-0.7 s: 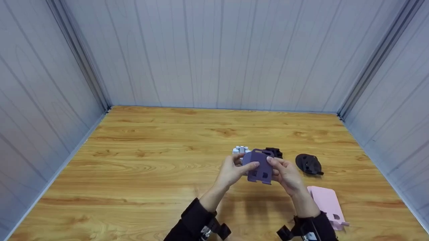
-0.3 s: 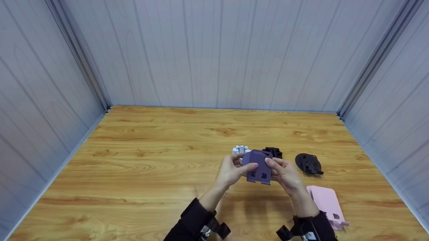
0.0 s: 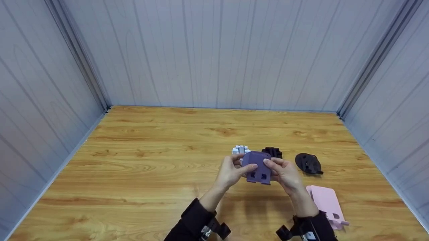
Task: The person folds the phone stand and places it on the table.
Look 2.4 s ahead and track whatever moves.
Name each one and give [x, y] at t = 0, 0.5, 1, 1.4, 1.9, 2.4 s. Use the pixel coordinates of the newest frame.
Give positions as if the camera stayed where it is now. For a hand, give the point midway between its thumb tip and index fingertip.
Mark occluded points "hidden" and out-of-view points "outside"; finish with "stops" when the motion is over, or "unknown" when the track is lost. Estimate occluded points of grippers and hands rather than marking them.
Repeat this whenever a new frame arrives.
right hand: [262, 160] [261, 161] [259, 160] [266, 157] [260, 164] [266, 168]

